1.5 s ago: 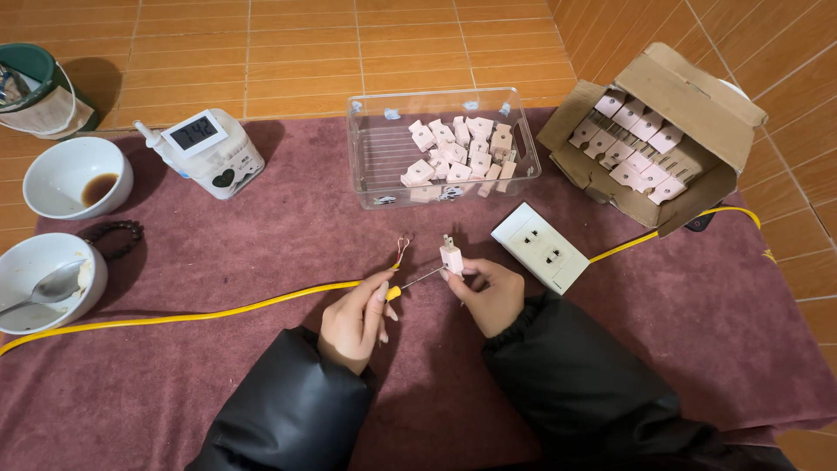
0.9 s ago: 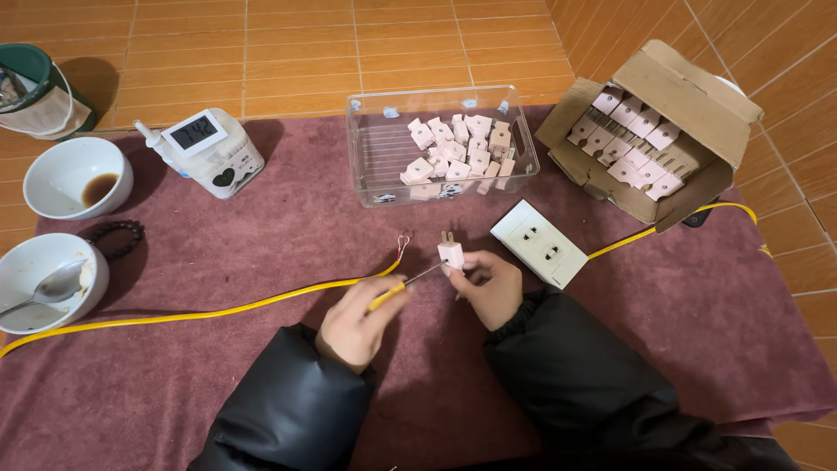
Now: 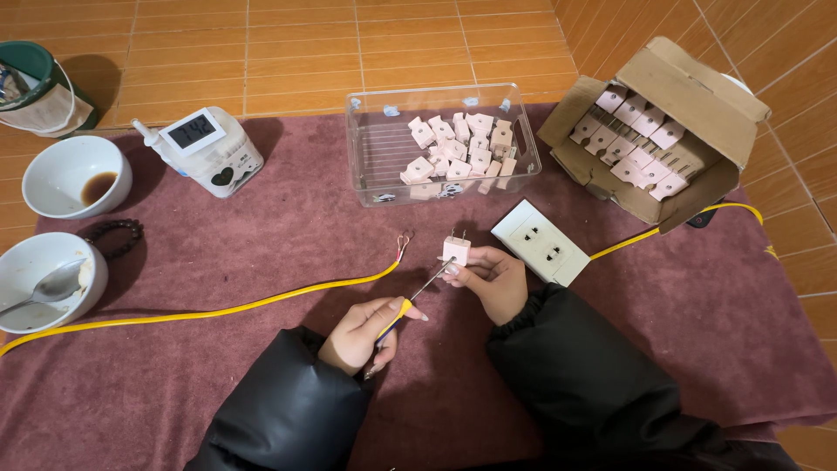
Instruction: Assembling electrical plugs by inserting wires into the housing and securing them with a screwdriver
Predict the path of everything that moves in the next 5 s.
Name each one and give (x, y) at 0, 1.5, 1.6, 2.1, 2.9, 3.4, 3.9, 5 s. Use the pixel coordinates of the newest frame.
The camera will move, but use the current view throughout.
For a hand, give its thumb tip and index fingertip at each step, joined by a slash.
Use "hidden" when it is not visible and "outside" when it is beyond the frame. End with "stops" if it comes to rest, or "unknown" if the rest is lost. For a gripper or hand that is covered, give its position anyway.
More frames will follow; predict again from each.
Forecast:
left hand: (391, 300)/(414, 316) (407, 311)/(410, 289) (405, 309)/(408, 289) (399, 306)/(406, 291) (388, 297)/(398, 285) (396, 299)/(393, 285) stops

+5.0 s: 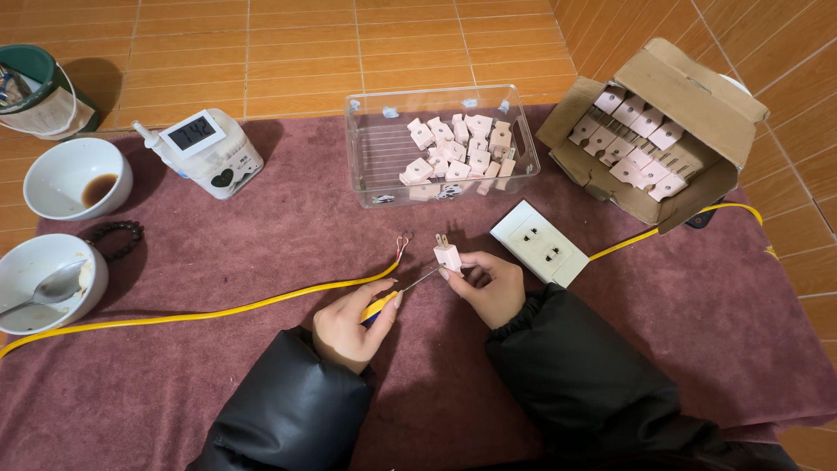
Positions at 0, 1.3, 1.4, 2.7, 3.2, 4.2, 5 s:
pink two-pin plug: (447, 256) (447, 258) (447, 258) (450, 258) (568, 207) (732, 206) (653, 160)
right hand: (445, 273)/(456, 258) (446, 274)/(456, 260) (446, 274)/(456, 260) (445, 276)/(458, 246) (559, 219)/(566, 199) (736, 207)/(731, 198) (653, 170)/(656, 138)

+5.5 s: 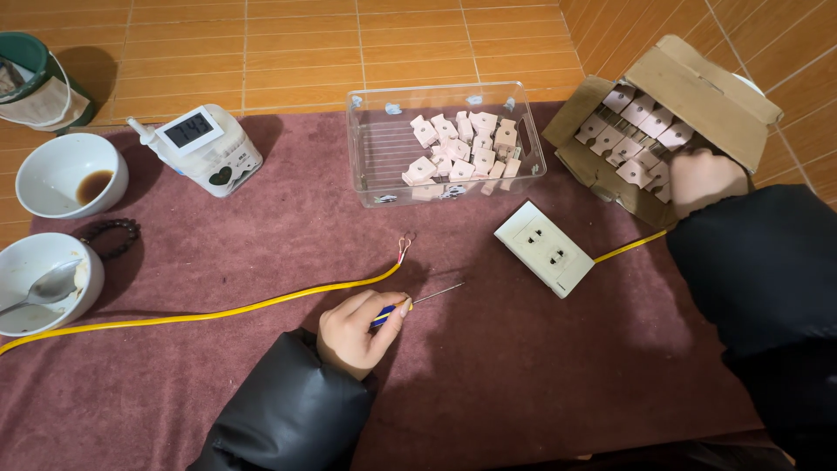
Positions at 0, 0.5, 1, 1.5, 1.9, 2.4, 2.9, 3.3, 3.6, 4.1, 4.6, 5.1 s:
yellow and blue screwdriver: (407, 305) (405, 305) (406, 306) (405, 308) (407, 309) (406, 309) (404, 306) (402, 304) (399, 301) (392, 294) stops
pink two-pin plug: (675, 161) (684, 158) (689, 148) (695, 153) stops
pink two-pin plug: (421, 170) (421, 170) (421, 170) (421, 170) (421, 170) (421, 170) (409, 173) (409, 130) (488, 242) (463, 256) (460, 262) (461, 263)
left hand: (405, 307)/(406, 301) (402, 310)/(401, 301) (404, 309)/(401, 301) (404, 310)/(401, 302) (405, 312)/(402, 304) (403, 311)/(400, 303) (402, 308)/(401, 303) (399, 307)/(398, 301) (398, 303)/(397, 299) (383, 296)/(389, 289) (393, 302)/(398, 288) (390, 303)/(397, 288)
right hand: (687, 166)/(690, 168) (701, 152)/(713, 143) (697, 157)/(700, 145) (646, 196)/(672, 178) (661, 177)/(692, 167) (654, 169)/(670, 169) (428, 171)/(405, 167) (420, 141)/(411, 122) (496, 234)/(482, 221) (479, 257)/(460, 247) (478, 264)/(458, 257) (480, 264)/(460, 256)

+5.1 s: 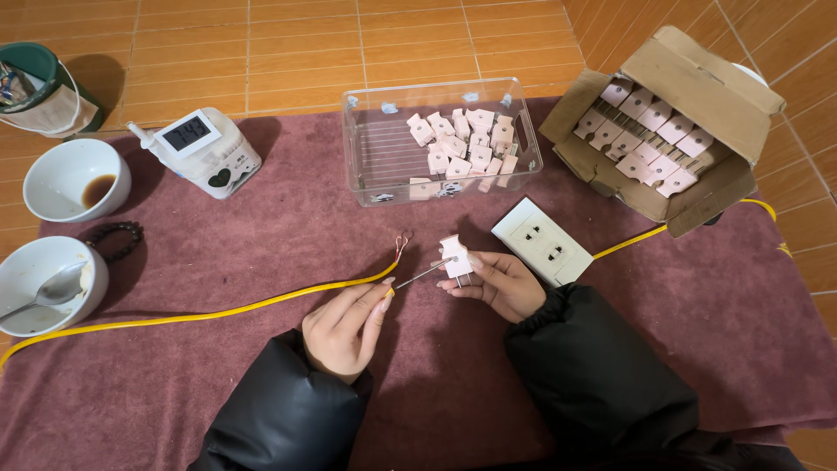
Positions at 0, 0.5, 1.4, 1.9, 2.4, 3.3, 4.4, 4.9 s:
left hand: (385, 300)/(393, 285) (391, 301)/(403, 289) (389, 304)/(400, 288) (392, 305)/(403, 293) (390, 294)/(395, 279) (380, 291)/(386, 281) (384, 289)/(387, 268) (383, 291)/(390, 282)
right hand: (478, 259)/(458, 252) (468, 271)/(459, 257) (479, 265)/(463, 257) (455, 279)/(457, 258) (452, 280)/(458, 254) (454, 279)/(458, 255) (458, 274)/(457, 253) (469, 267)/(462, 254)

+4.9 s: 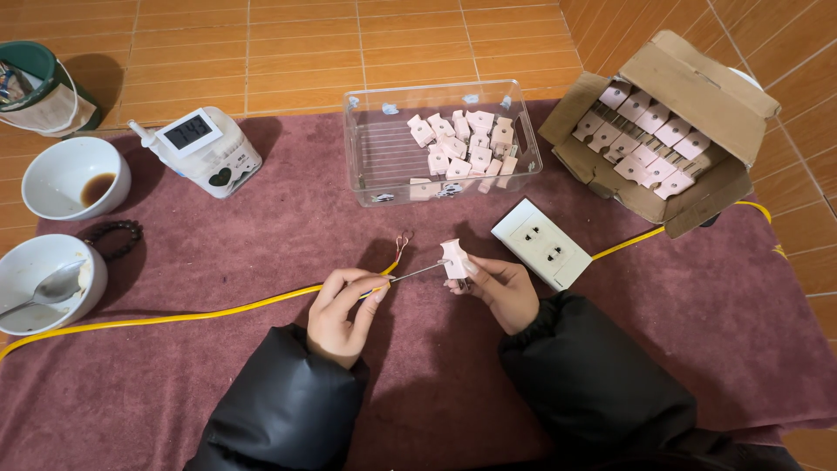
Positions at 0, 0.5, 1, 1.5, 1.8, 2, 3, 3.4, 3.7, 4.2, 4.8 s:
pink two-pin plug: (454, 260) (454, 261) (453, 262) (447, 268) (447, 267) (450, 265) (450, 273) (465, 276) (458, 281) (472, 271) (438, 233)
left hand: (383, 291)/(390, 282) (388, 299)/(397, 291) (383, 291)/(387, 269) (367, 284)/(383, 281) (373, 287)/(382, 278) (391, 295)/(387, 265) (366, 282)/(381, 291) (369, 283)/(384, 291) (367, 283)/(382, 292) (364, 283)/(381, 293) (358, 282)/(377, 293)
right hand: (469, 268)/(462, 255) (474, 266)/(459, 259) (463, 274)/(462, 257) (455, 280)/(455, 260) (456, 278)/(455, 256) (458, 276)/(457, 254) (455, 281)/(453, 262) (451, 288)/(453, 273) (453, 279)/(447, 270) (469, 270)/(472, 259) (437, 237)/(443, 205)

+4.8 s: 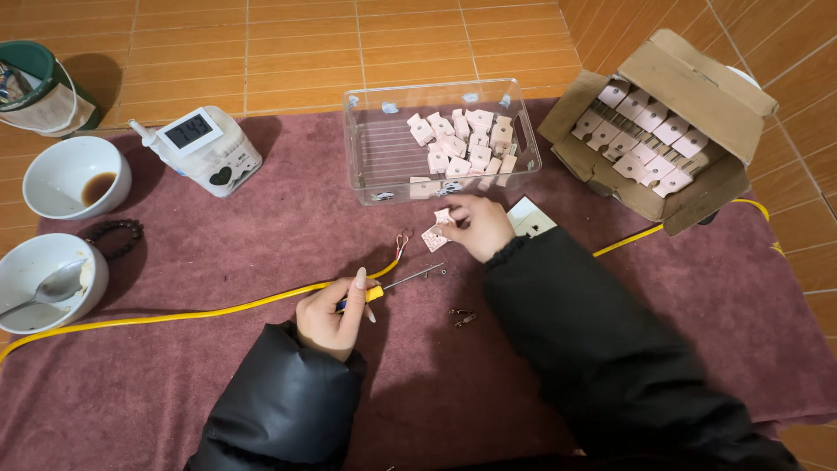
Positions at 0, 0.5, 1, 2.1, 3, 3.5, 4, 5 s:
metal plug prong: (459, 311) (456, 310) (456, 286) (450, 308) (450, 308) (450, 308) (450, 308) (443, 303)
left hand: (360, 279)/(379, 290) (362, 279)/(379, 291) (369, 284)/(384, 296) (366, 285)/(374, 289) (375, 289)/(388, 301) stops
right hand: (438, 236)/(444, 204) (463, 315)/(454, 301) (459, 292)/(449, 282) (674, 341)/(678, 323) (736, 392)/(735, 373) (749, 409)/(745, 391) unknown

